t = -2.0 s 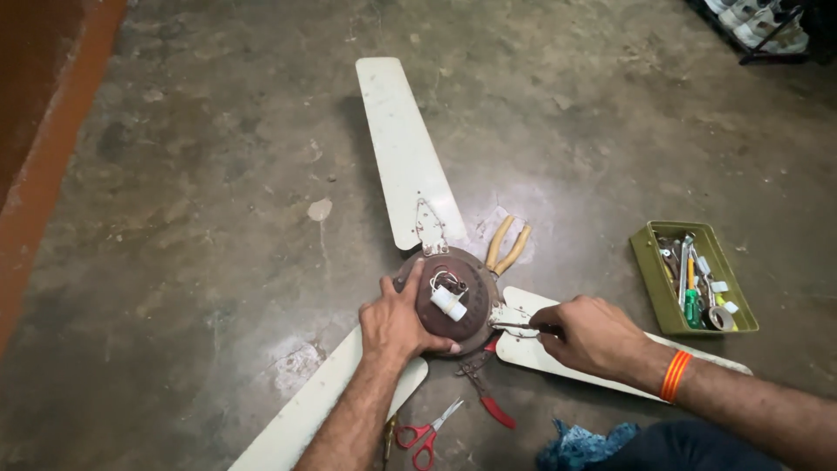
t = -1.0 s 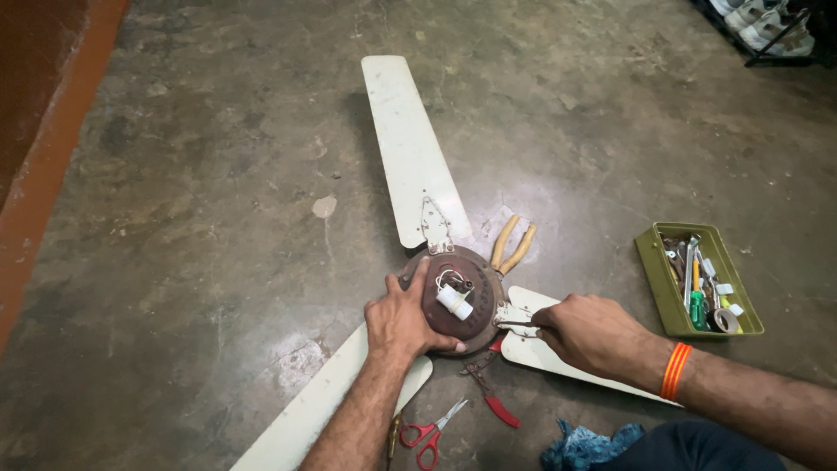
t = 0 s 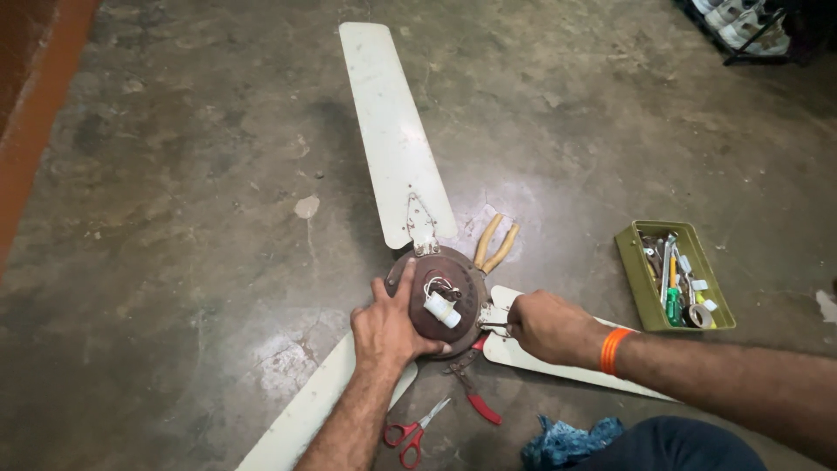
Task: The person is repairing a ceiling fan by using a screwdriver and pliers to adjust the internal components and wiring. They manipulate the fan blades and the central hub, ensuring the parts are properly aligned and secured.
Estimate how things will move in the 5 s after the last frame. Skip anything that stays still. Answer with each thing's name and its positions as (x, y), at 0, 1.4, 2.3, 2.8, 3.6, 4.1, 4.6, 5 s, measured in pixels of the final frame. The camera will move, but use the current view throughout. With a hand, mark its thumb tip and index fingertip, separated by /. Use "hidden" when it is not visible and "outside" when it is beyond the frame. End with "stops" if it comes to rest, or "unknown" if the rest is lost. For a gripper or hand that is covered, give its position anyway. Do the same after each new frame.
black-handled screwdriver: (513, 326) (501, 259) (481, 244) (463, 234) (472, 238) (471, 247) (456, 238) (448, 238)
right hand: (514, 328)/(516, 330) (509, 269)/(499, 257) (495, 245)/(482, 244) (472, 229)/(473, 230) (477, 238)/(476, 238) (474, 249)/(477, 242) (458, 238)/(469, 235) (456, 233)/(461, 234)

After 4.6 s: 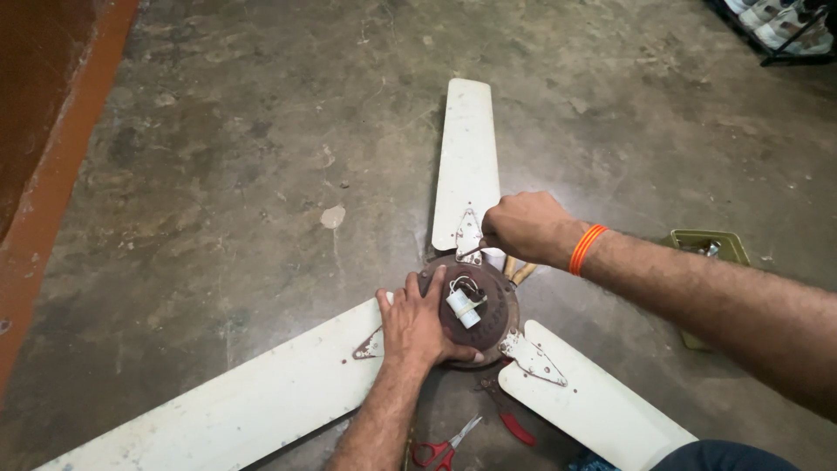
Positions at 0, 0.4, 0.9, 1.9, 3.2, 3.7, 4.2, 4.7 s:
ceiling fan with white blades and brown hub: (467, 309) (469, 308) (468, 307) (471, 307) (466, 304) (477, 295) (516, 279) (519, 281)
black-handled screwdriver: (484, 245) (475, 245) (458, 244) (511, 364) (460, 411) stops
left hand: (479, 364)/(438, 267) (481, 366)/(438, 269) (481, 362)/(436, 268) (461, 357)/(434, 270) (415, 322)/(372, 306) (413, 296)/(382, 292) (437, 278)/(400, 278) (432, 276)/(396, 292)
right hand: (488, 244)/(498, 241) (485, 238)/(490, 239) (469, 230)/(473, 230) (529, 394)/(516, 373) (533, 301)/(540, 313) (532, 295)/(550, 301) (580, 283)/(589, 293) (586, 289)/(596, 303)

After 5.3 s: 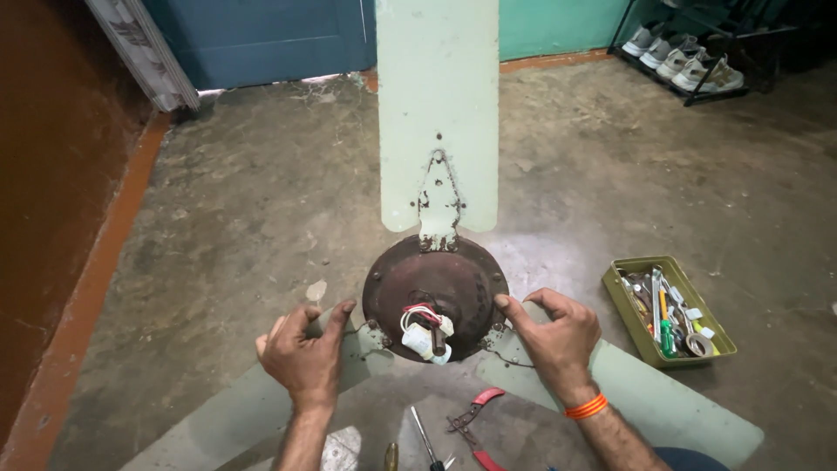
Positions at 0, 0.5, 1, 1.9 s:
ceiling fan with white blades and brown hub: (435, 298) (424, 313) (411, 333) (404, 352)
left hand: (351, 304)/(322, 322) (379, 285)/(357, 279) (371, 277)/(361, 305) (364, 299)/(362, 325)
right hand: (502, 298)/(525, 308) (485, 308)/(508, 315) (465, 318)/(483, 324) (412, 383)/(383, 364)

